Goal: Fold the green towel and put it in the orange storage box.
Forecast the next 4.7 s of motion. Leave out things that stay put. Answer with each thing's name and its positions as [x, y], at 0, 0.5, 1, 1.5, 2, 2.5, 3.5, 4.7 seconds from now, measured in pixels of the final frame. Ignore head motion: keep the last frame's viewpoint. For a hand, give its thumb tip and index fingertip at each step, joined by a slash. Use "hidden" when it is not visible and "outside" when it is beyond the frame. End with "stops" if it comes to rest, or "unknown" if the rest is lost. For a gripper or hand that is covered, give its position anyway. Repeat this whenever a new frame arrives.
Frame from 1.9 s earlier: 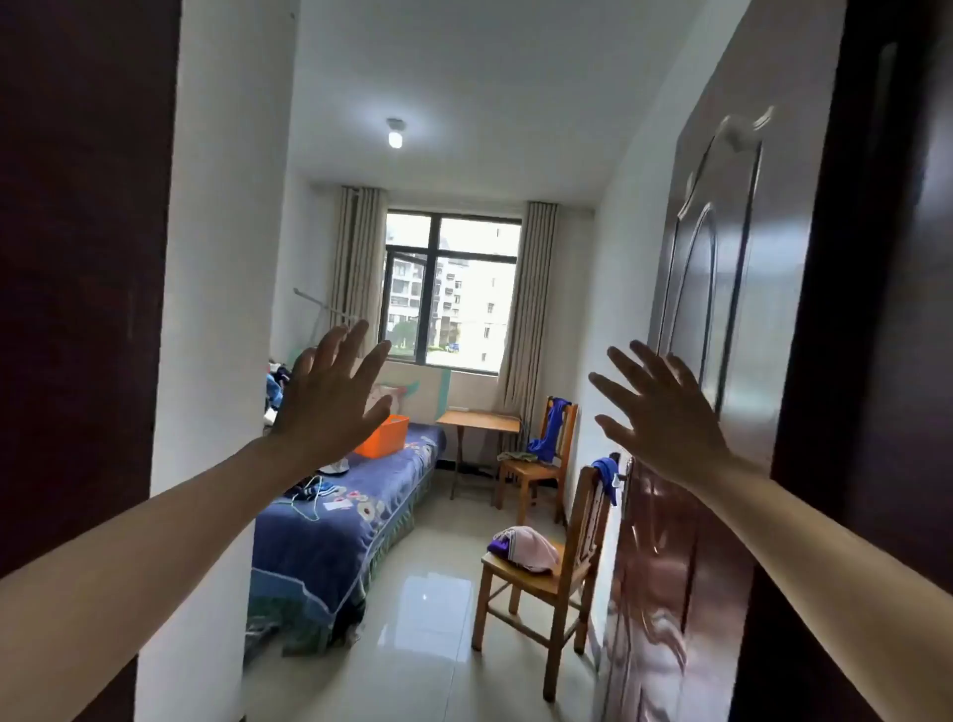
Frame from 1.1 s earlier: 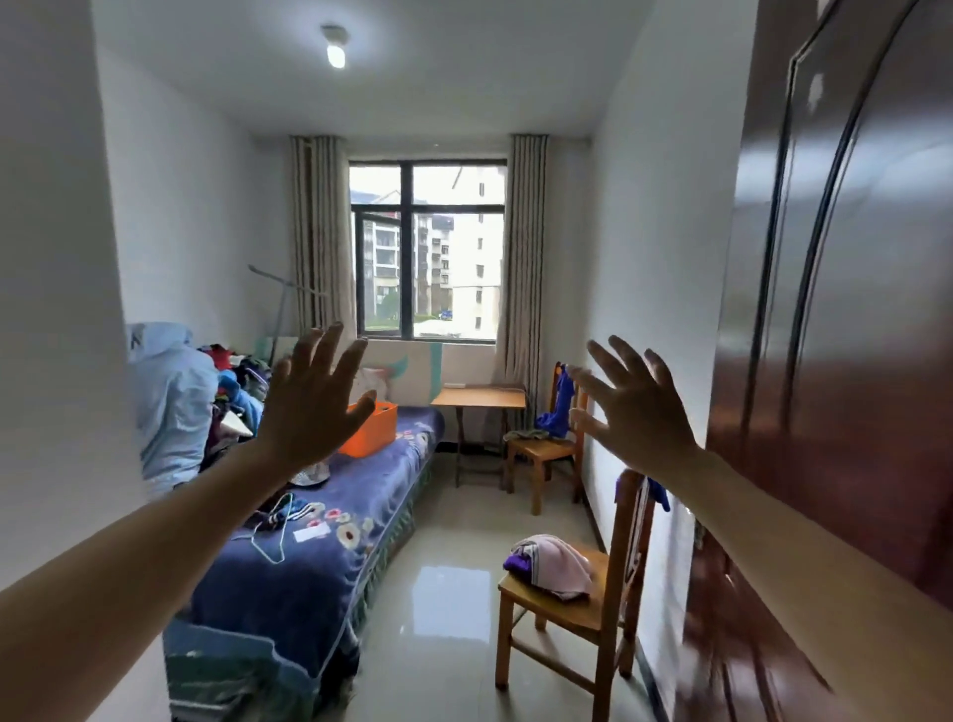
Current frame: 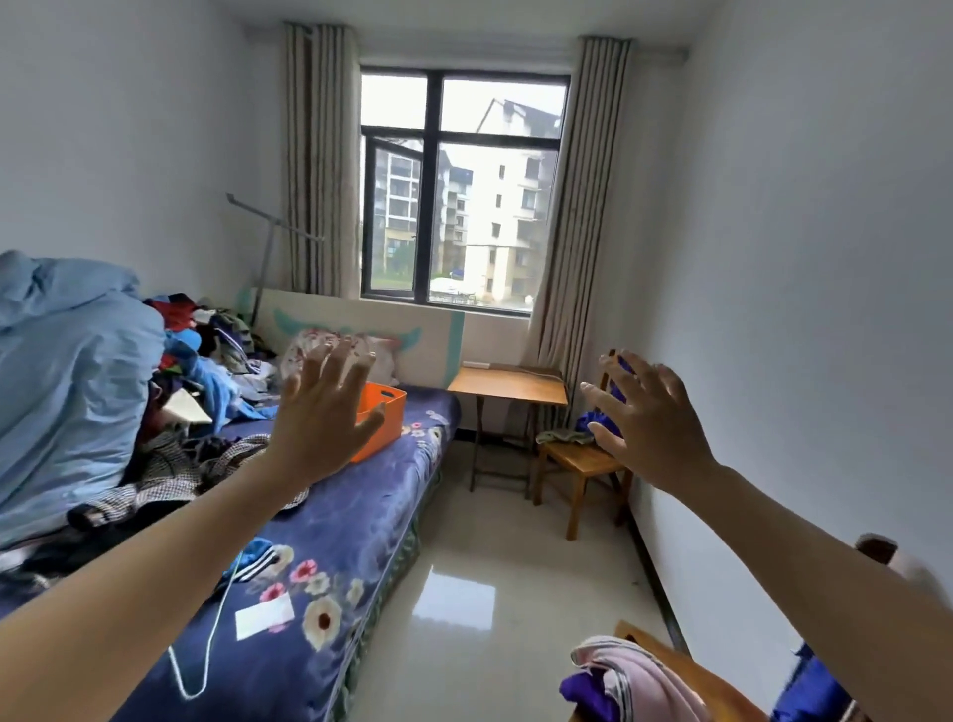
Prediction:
left hand: [382, 411]/[366, 369] [463, 367]/[453, 345] [439, 348]/[430, 338] [487, 352]/[481, 345] [517, 352]/[513, 345] [525, 366]/[522, 360] [553, 404]/[550, 404] [556, 448]/[557, 445]
right hand: [597, 435]/[594, 391] [567, 384]/[568, 357] [528, 366]/[525, 346] [567, 371]/[561, 350] [585, 370]/[584, 353] [584, 378]/[584, 364] [585, 418]/[588, 415] [578, 450]/[573, 445]

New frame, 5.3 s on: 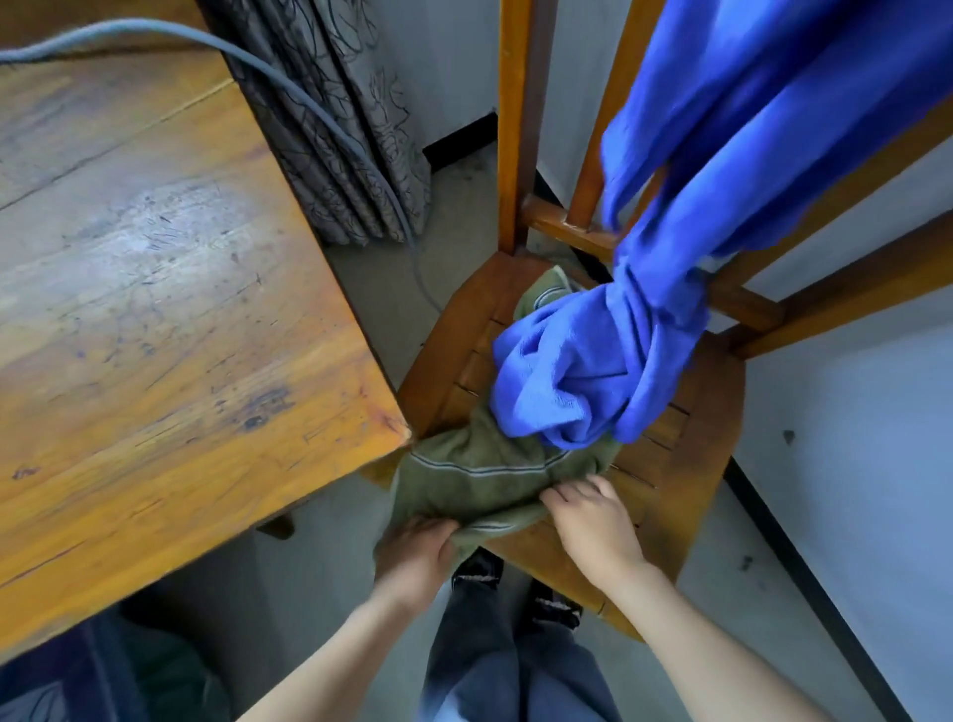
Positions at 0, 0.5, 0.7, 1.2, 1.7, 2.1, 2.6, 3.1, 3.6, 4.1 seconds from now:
green striped towel: [484, 473] [551, 555] [589, 587] [821, 567] hidden [822, 574] [730, 555] [880, 666] hidden hidden
left hand: [457, 528]/[461, 525] [478, 548]/[491, 500] [485, 532]/[508, 506] [612, 302]/[658, 245] unknown
right hand: [565, 519]/[549, 520] [632, 528]/[609, 515] [697, 518]/[664, 497] outside unknown

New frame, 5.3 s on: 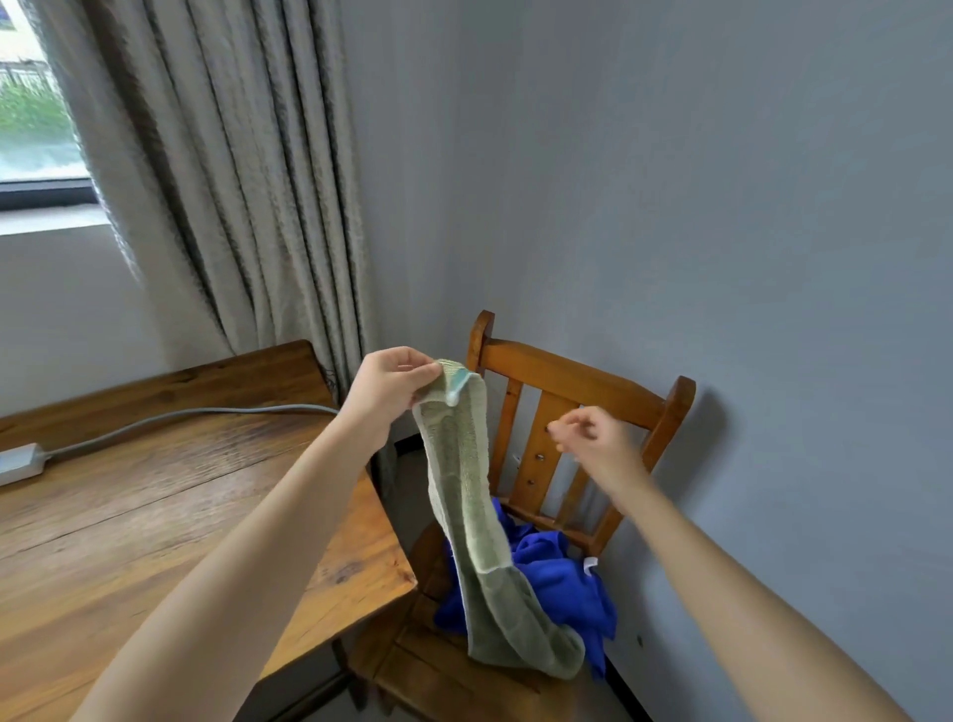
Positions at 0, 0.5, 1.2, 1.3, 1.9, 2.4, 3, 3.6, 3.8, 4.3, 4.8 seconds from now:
green striped towel: [476, 529] [451, 526] [507, 522] [526, 523] [570, 645] [585, 632] [549, 558] [536, 619] [538, 632] [525, 654] [510, 654]
left hand: [439, 365]/[439, 373] [417, 347]/[419, 356] [424, 379]/[444, 392] [446, 368]/[463, 387] [471, 526]/[479, 519] [440, 379]/[468, 385] [469, 450]/[477, 451] [422, 685]/[436, 667] outside/[433, 703] outside outside
right hand: [544, 424]/[553, 422] [509, 445]/[507, 448] [576, 387]/[583, 388] [582, 374]/[590, 375] [779, 530]/[809, 550] [781, 390]/[809, 414] [666, 455]/[655, 450] [640, 701]/[621, 684] outside/[618, 713] outside outside

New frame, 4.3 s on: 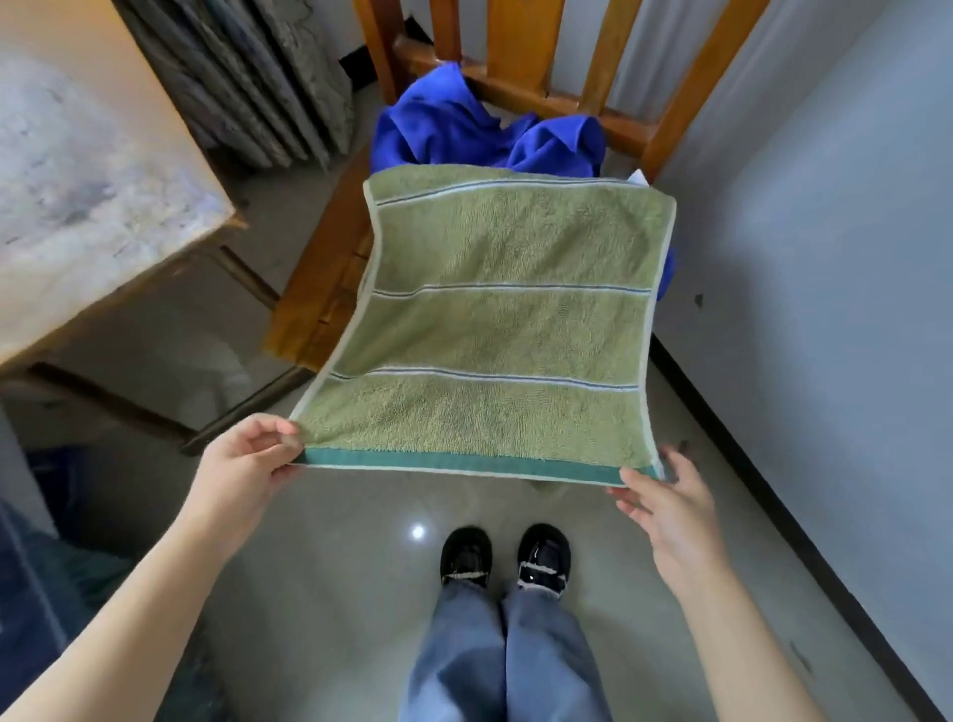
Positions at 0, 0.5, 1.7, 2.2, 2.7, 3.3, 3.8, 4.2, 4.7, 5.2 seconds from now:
green striped towel: [503, 327] [497, 328] [509, 343] [515, 332] [513, 322] [515, 347] [511, 368] [504, 385] [489, 429] [478, 408]
left hand: [298, 442]/[299, 433] [365, 419]/[362, 418] [449, 488]/[459, 488] [499, 466]/[512, 456] [424, 442]/[426, 429] [380, 481]/[378, 482] [344, 526]/[337, 513] [322, 531]/[310, 503] [277, 582]/[307, 543] [277, 471]/[289, 475]
right hand: [618, 472]/[640, 439] [579, 474]/[578, 465] [616, 425]/[626, 426] [602, 402]/[603, 404] [617, 396]/[614, 398] [663, 433]/[667, 437] [671, 497]/[672, 496] [670, 510]/[679, 468] [694, 585]/[674, 533] [653, 456]/[646, 450]

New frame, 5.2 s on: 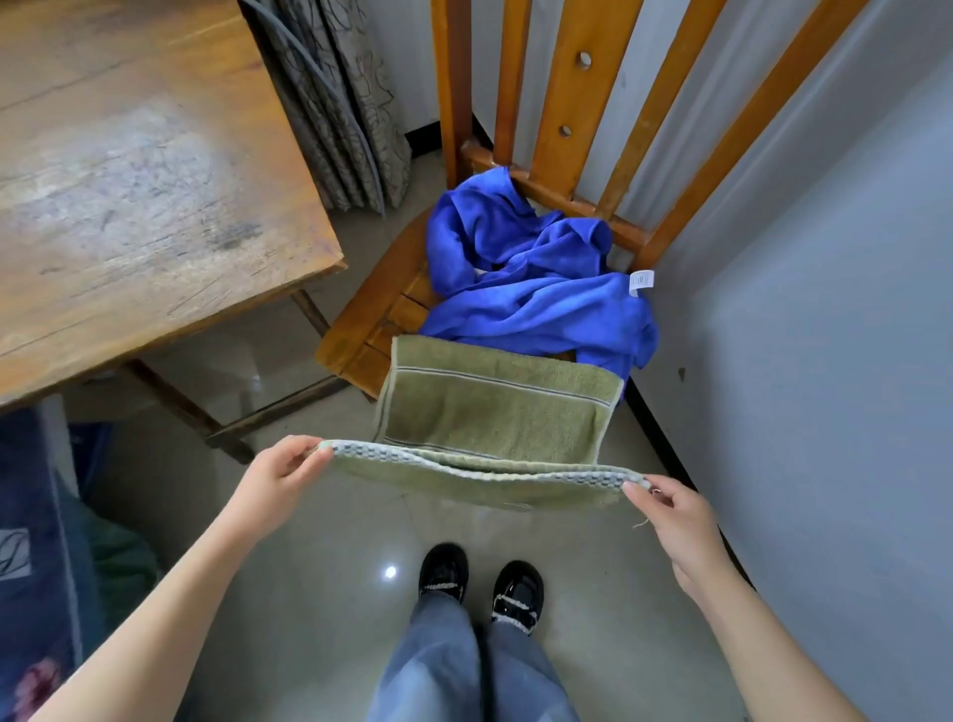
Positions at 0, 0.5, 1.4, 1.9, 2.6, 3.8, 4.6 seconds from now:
green striped towel: [491, 424] [495, 408] [496, 383] [496, 385] [498, 389] [439, 385] [450, 388]
left hand: [329, 450]/[336, 455] [399, 321]/[399, 324] [383, 334]/[376, 314] [458, 407]/[458, 374] [431, 451]/[439, 412] [387, 389]/[379, 362] [378, 463]/[415, 429]
right hand: [623, 482]/[619, 478] [614, 378]/[611, 384] [609, 372]/[611, 364] [547, 407]/[546, 384] [600, 424]/[608, 436] [440, 431]/[447, 425] [488, 465]/[463, 428]

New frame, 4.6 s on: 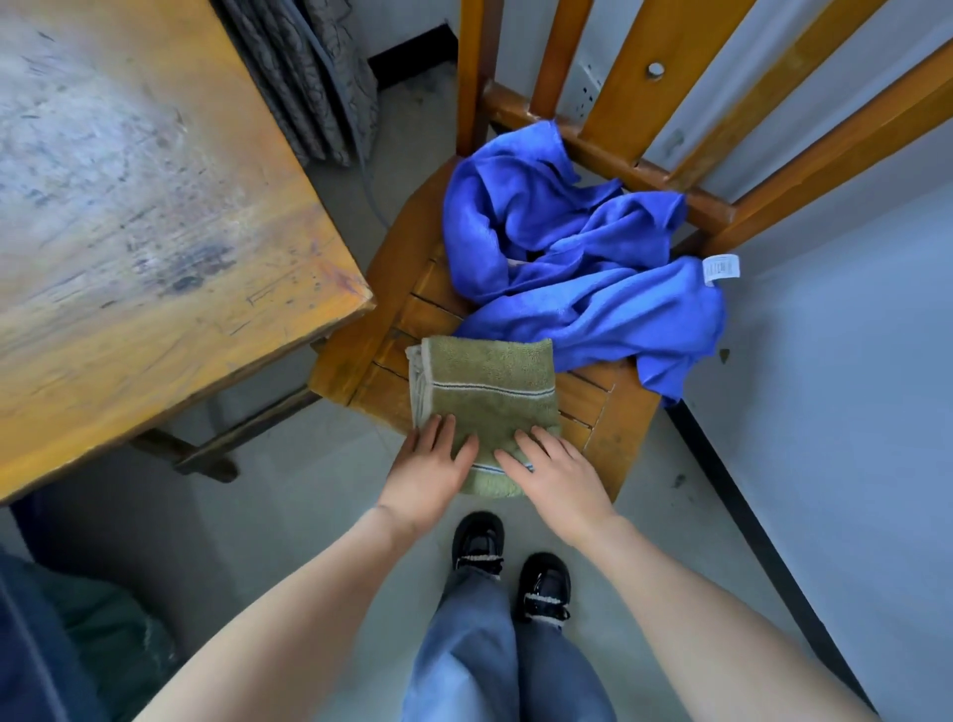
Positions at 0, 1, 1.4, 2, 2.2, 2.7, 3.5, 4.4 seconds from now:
green striped towel: [485, 412] [448, 445] hidden hidden hidden hidden hidden hidden
left hand: [409, 515]/[446, 465] outside/[331, 561] unknown
right hand: [543, 505]/[510, 464] [671, 549]/[566, 520] unknown

